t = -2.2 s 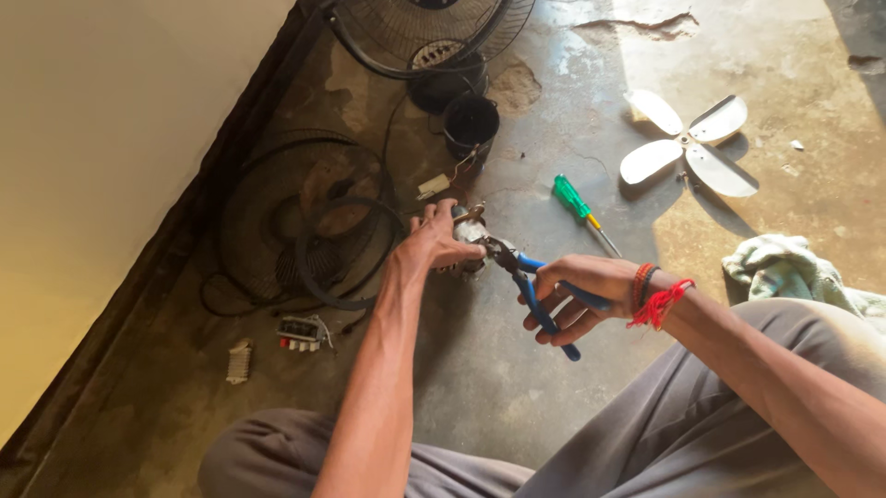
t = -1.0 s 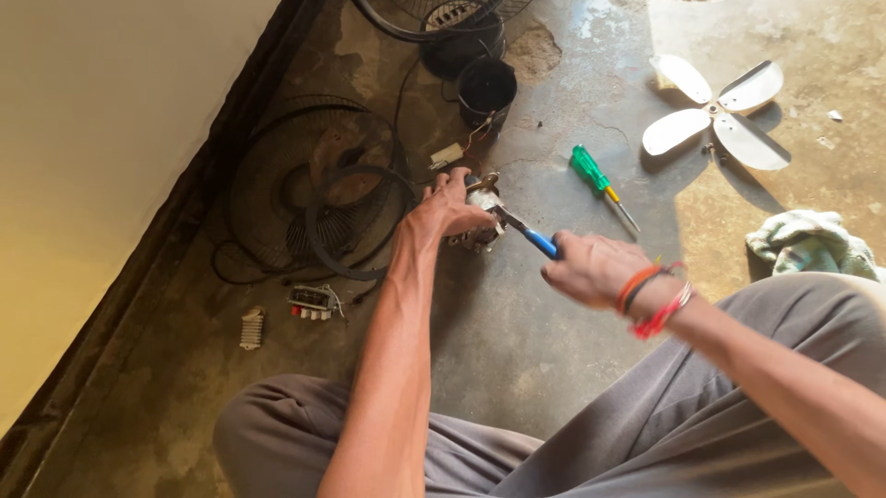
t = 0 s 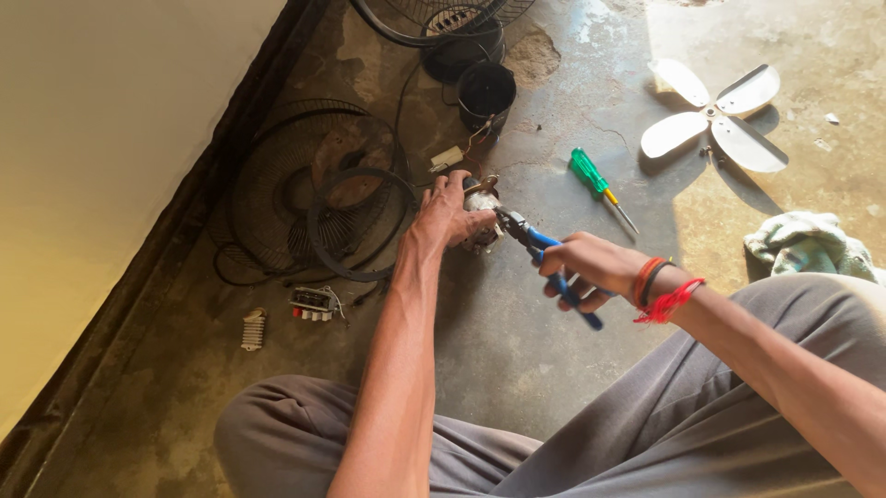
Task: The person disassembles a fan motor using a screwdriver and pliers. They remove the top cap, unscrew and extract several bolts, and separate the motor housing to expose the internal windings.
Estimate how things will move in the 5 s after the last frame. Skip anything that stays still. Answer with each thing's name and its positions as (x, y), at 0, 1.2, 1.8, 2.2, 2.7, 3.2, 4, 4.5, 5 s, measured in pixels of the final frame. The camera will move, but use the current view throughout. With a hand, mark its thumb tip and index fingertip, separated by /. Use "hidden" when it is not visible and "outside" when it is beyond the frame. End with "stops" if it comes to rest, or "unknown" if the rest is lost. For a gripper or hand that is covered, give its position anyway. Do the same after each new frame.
blue-handled pliers: (544, 252) (543, 255) (549, 251) (541, 238) (569, 235) (601, 243) stops
right hand: (547, 268)/(549, 279) (548, 267)/(550, 281) (550, 269)/(555, 280) (553, 267)/(559, 267) (568, 247)/(597, 242) (499, 205)/(506, 215) stops

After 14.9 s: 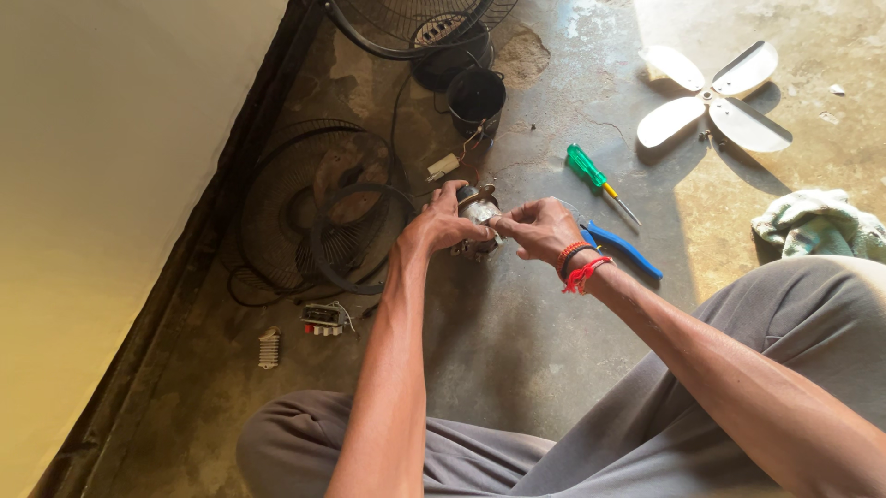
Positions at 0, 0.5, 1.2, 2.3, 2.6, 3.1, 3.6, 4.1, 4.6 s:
blue-handled pliers: (604, 238) (604, 238) (604, 238) (604, 238) (604, 238) (572, 234) (523, 292) (534, 288) (544, 266)
metal fan motor: (476, 221) (475, 220) (475, 221) (474, 220) (477, 222) (461, 221) (453, 224) (460, 227) (467, 226)
white motor top cap: (482, 212) (480, 212) (480, 213) (481, 212) (481, 213) (475, 215) (466, 216) (476, 227) (482, 230)
left hand: (489, 239)/(461, 181) (488, 240)/(462, 183) (487, 239)/(461, 183) (487, 239)/(460, 183) (486, 238)/(459, 183) (466, 212)/(422, 191) (447, 212)/(431, 212) (463, 222)/(428, 205) (475, 227)/(428, 203)
right hand: (496, 219)/(502, 226) (495, 215)/(501, 225) (494, 216)/(501, 224) (503, 222)/(513, 223) (536, 238)/(543, 226) (593, 245)/(607, 228) (547, 274)/(545, 285) (542, 280)/(541, 294) (576, 280)/(586, 283)

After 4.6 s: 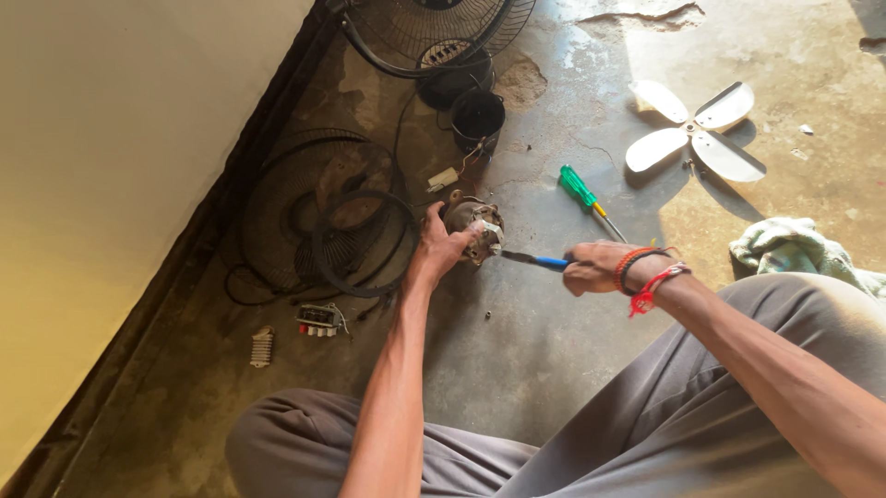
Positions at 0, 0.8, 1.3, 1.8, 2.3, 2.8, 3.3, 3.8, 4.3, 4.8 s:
blue-handled pliers: (548, 261) (586, 252) stops
right hand: (574, 281)/(583, 285) (495, 241)/(510, 246) stops

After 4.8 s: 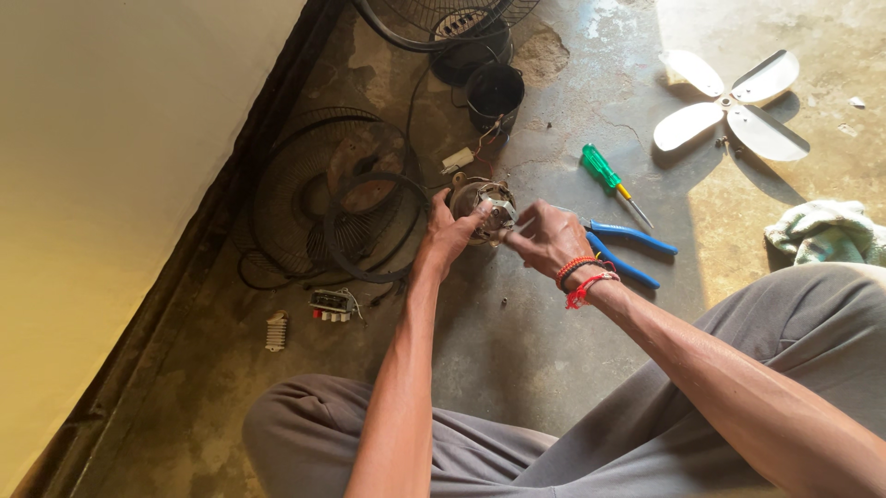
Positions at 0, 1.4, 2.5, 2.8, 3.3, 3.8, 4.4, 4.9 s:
white motor top cap: (501, 208) (498, 208) (497, 206) (497, 210) (499, 210) (501, 213) (572, 178) (573, 192)
right hand: (506, 234)/(520, 230) (508, 231)/(518, 229) (518, 285)/(521, 284) (565, 203)/(566, 198) (555, 173)/(556, 165) (549, 158)/(553, 158) (568, 200)/(591, 209) (589, 193)/(579, 188)

